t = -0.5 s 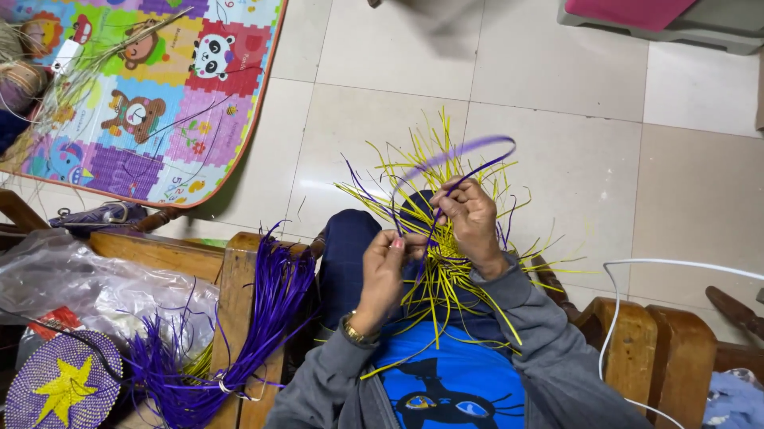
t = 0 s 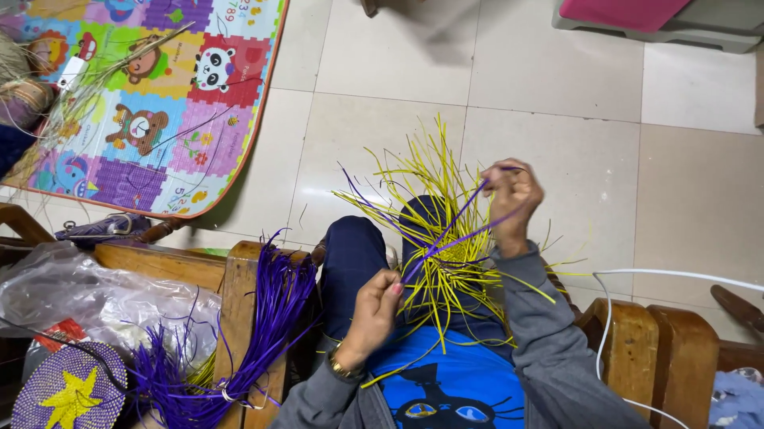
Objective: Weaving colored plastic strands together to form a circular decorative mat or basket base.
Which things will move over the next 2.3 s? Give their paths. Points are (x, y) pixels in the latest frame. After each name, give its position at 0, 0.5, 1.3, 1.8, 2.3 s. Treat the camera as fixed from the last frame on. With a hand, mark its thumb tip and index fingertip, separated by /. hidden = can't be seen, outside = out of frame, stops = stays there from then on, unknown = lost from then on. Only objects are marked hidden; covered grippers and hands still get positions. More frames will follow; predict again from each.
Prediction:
purple plastic strand: (480, 191) (395, 250) (469, 204) (479, 222) (489, 234)
yellow woven piece with loose strands: (451, 253) (412, 265) (419, 267) (434, 264) (436, 266)
left hand: (397, 284)/(403, 295) (388, 256)/(388, 248) (376, 243)/(378, 236) (414, 254)/(415, 254) (421, 252)/(423, 254)
right hand: (494, 170)/(495, 168) (400, 236)/(403, 234) (491, 192)/(495, 197) (432, 245)/(431, 244) (427, 256)/(432, 255)

